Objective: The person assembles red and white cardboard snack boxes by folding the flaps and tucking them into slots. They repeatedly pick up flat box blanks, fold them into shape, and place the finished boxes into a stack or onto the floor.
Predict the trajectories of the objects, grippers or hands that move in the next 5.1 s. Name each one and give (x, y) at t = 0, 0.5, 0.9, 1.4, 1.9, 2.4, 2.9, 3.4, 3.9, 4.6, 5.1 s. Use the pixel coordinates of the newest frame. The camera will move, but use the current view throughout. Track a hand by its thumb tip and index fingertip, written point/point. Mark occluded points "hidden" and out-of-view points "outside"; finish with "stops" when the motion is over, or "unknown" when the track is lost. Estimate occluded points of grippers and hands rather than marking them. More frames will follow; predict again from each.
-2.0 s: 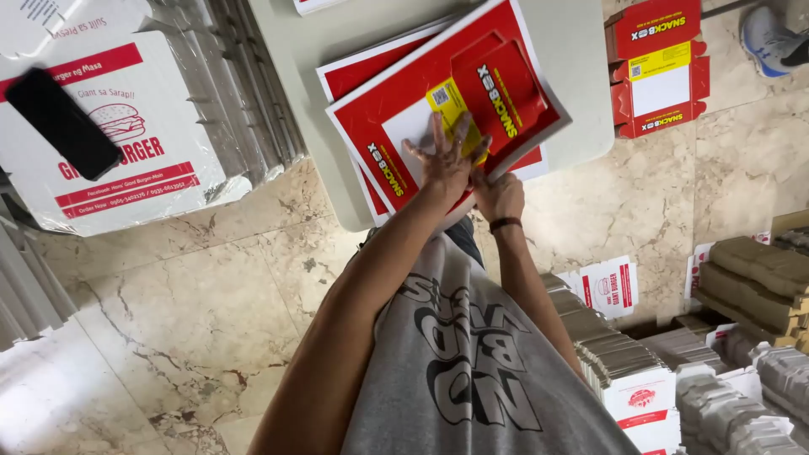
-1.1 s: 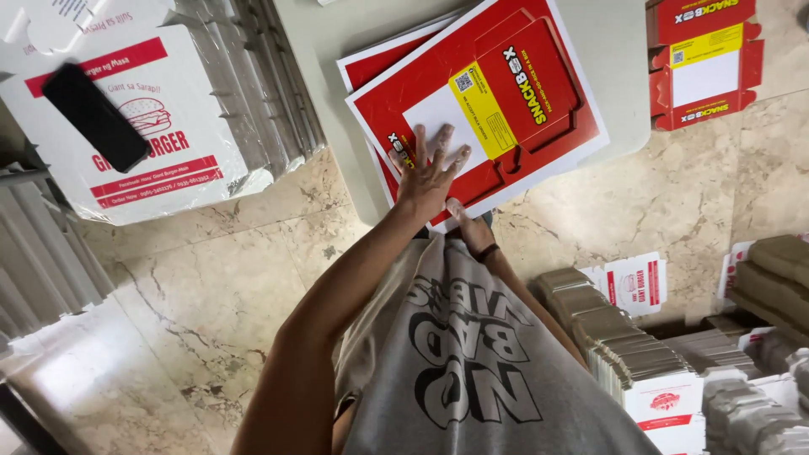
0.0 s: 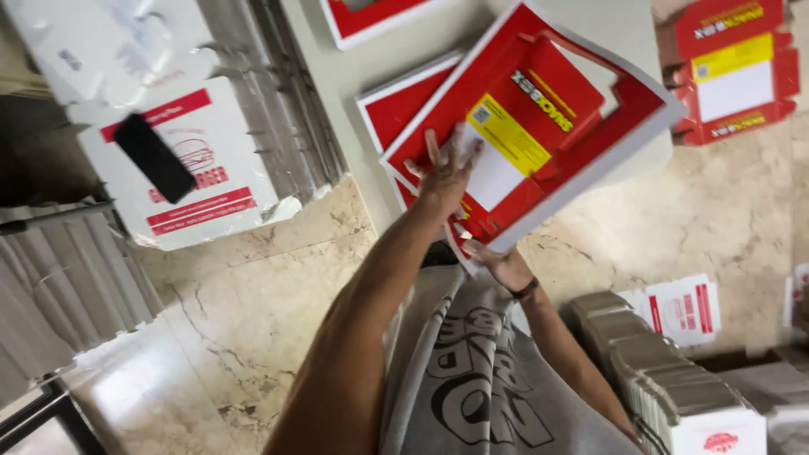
red snack box blanks: (516, 145) (518, 139) (514, 137) (489, 187) (468, 162) (471, 179) (479, 167) (477, 164) (473, 159) (482, 157) (480, 162)
red and white cardboard offcut frames: (525, 139) (528, 135) (514, 133) (490, 184) (465, 161) (470, 179) (478, 164) (476, 161) (470, 156) (479, 155) (478, 162)
left hand: (456, 212)/(476, 142) (456, 193)/(483, 138) (440, 150)/(415, 108) (490, 294)/(494, 302) (519, 217)/(515, 178) (567, 217)/(558, 155) (561, 201)/(554, 148) (537, 211)/(555, 152) (533, 193)/(560, 147) (493, 221)/(499, 168) (483, 220)/(501, 163)
right hand: (463, 252)/(466, 233) (484, 261)/(478, 259) (501, 222)/(495, 229) (564, 159)/(578, 164) (597, 193)/(593, 224) (564, 207)/(548, 221) (568, 205)/(570, 214) (565, 189)/(558, 205) (560, 188)/(566, 206) (527, 226)/(520, 238) (496, 220)/(501, 257)

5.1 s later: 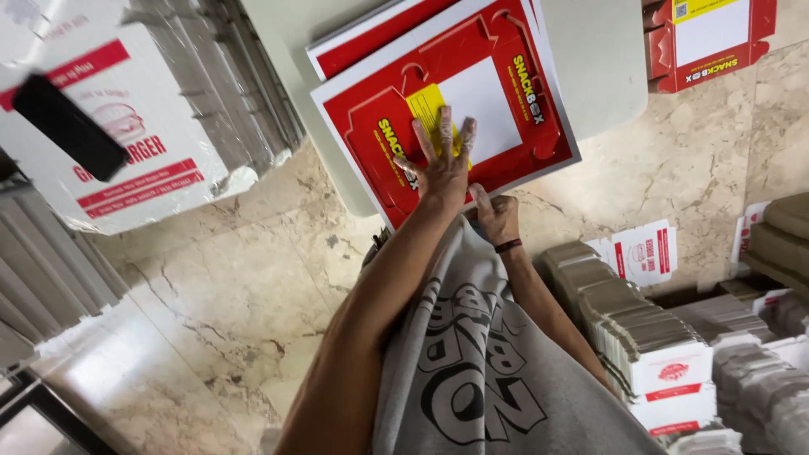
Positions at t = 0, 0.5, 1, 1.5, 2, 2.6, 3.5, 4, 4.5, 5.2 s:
red and white cardboard offcut frames: (446, 120) (441, 115) (443, 113) (445, 124) (451, 125) (458, 120) outside outside outside outside
left hand: (454, 183)/(471, 121) (475, 170)/(468, 112) (463, 167)/(468, 112) (453, 176)/(458, 112) (365, 125)/(344, 68) (359, 136)/(345, 88) outside outside outside (354, 96)/(293, 57)
right hand: (468, 183)/(473, 221) (487, 176)/(472, 205) (485, 176)/(479, 187) (454, 186)/(467, 181) (552, 134)/(589, 116) (559, 144)/(567, 121) outside outside outside (536, 68)/(549, 37)

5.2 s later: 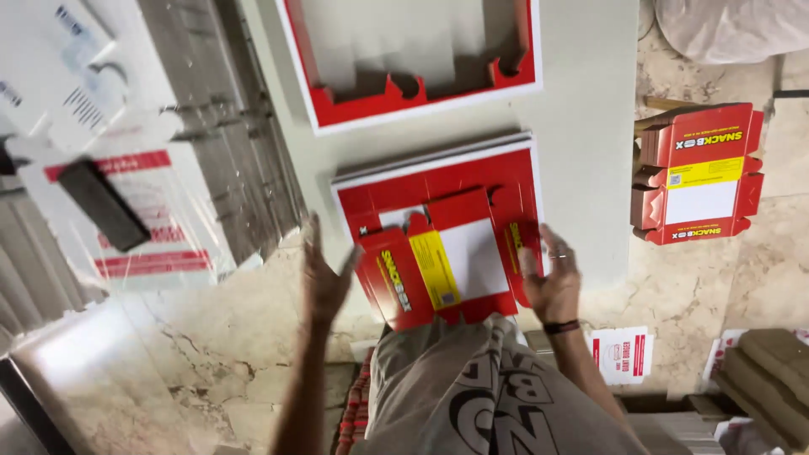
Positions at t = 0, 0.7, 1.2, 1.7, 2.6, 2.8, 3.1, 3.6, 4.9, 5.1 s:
red snack box blanks: (449, 263) (426, 286) (708, 258) (710, 179) (700, 172) stops
left hand: (359, 249)/(311, 212) (347, 318)/(339, 285) (717, 197)/(728, 164) (706, 114)/(714, 93) (656, 133)/(693, 83) (738, 150)/(734, 100) (577, 265)/(595, 237) (382, 301)/(349, 272) (363, 290)/(350, 266) (365, 291)/(354, 273)
right hand: (526, 251)/(541, 230) (502, 289)/(507, 275) (711, 327)/(717, 318) (707, 237)/(709, 236) (683, 247)/(669, 247) (560, 291)/(550, 298) (599, 314)/(578, 309) (538, 265)/(552, 252) (511, 283)/(519, 268) (508, 294)/(518, 276)

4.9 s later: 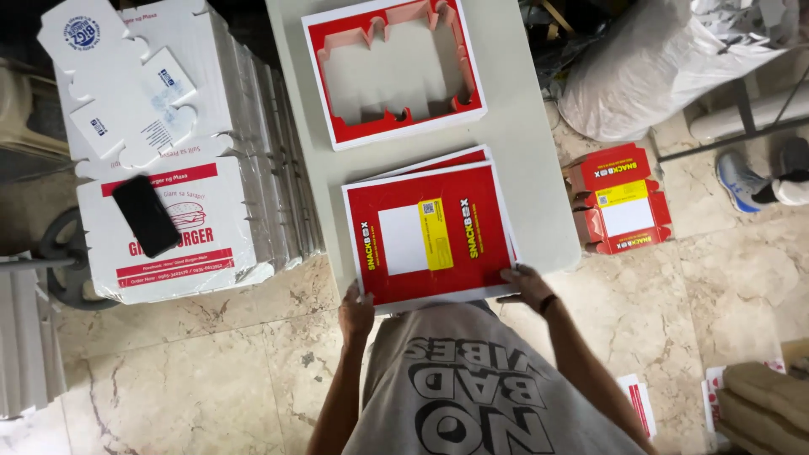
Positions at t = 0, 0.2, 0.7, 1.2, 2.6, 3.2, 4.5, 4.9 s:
bunch of red die-cut Snackbox sheets: (427, 236) (424, 245) (433, 257) (437, 229) (431, 226) (431, 250) (426, 257) (427, 258)
left hand: (372, 293)/(358, 276) (371, 302)/(360, 291) (381, 318)/(379, 319) (395, 294)/(366, 279) (302, 235)/(324, 231) (296, 254)/(338, 252) (381, 313)/(351, 291) (368, 214)/(355, 194)
right hand: (500, 269)/(505, 266) (499, 282)/(505, 276) (513, 280)/(519, 283) (514, 260)/(525, 262) (558, 190)/(535, 205) (556, 215)/(532, 224) (498, 282)/(501, 288) (493, 288)/(497, 298)

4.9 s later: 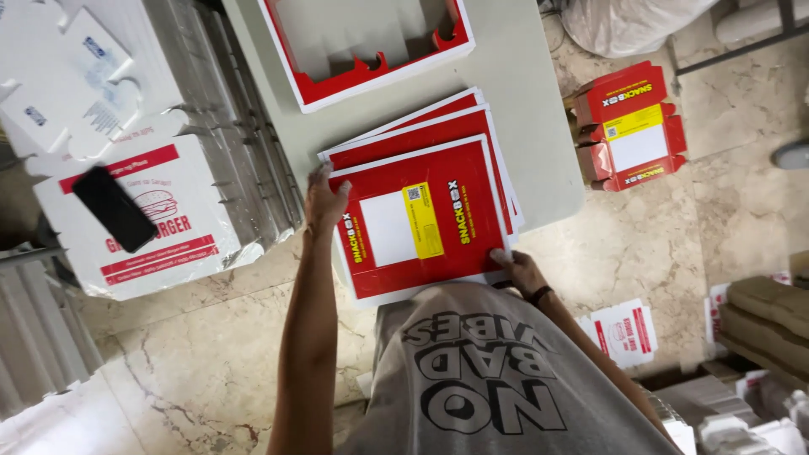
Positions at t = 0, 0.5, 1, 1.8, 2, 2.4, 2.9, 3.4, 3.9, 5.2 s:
bunch of red die-cut Snackbox sheets: (418, 220) (409, 232) (412, 231) (424, 209) (429, 215) (432, 215) (424, 214) (424, 215) (426, 216) (431, 203)
left hand: (347, 184)/(330, 163) (344, 196)/(335, 190) (343, 199)/(334, 192) (357, 180)/(350, 166) (360, 188)/(353, 174) (390, 187)/(363, 156) (486, 239)/(486, 184) (475, 239)/(490, 190) (473, 225)/(489, 188) (453, 243)/(479, 206)
right hand: (488, 249)/(495, 256) (481, 253)/(491, 262) (483, 241)/(494, 248) (497, 224)/(499, 237) (497, 232)/(500, 241) (502, 233)/(501, 243) (499, 239)/(502, 256) (488, 220)/(512, 235) (478, 165)/(494, 182) (483, 245)/(481, 247)

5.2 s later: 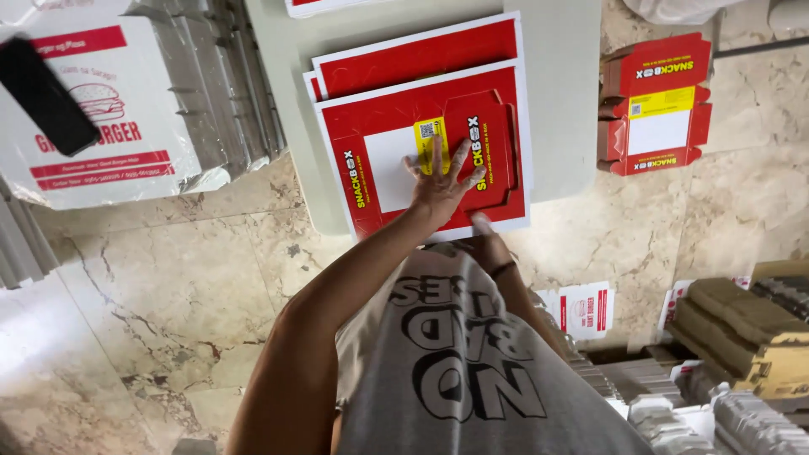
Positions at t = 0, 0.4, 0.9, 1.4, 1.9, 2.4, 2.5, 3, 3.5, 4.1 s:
bunch of red die-cut Snackbox sheets: (425, 154) (426, 147) (432, 147) (429, 145) (427, 145) (436, 147) (437, 150) (441, 138) (442, 143) (443, 144)
left hand: (442, 203)/(478, 167) (444, 200)/(486, 161) (431, 202)/(467, 168) (423, 213)/(458, 168) (422, 199)/(463, 167) (425, 199)/(459, 165) (422, 207)/(450, 170) (400, 222)/(421, 168) (393, 219)/(426, 167) (364, 257)/(366, 239)
right hand: (473, 210)/(470, 210) (475, 208)/(472, 197) (475, 203)/(482, 199) (454, 213)/(456, 209) (438, 213)/(439, 227) (462, 224)/(457, 219) (466, 222)/(459, 222) (420, 221)/(421, 226) (403, 223)/(419, 214) (419, 227)/(424, 227)

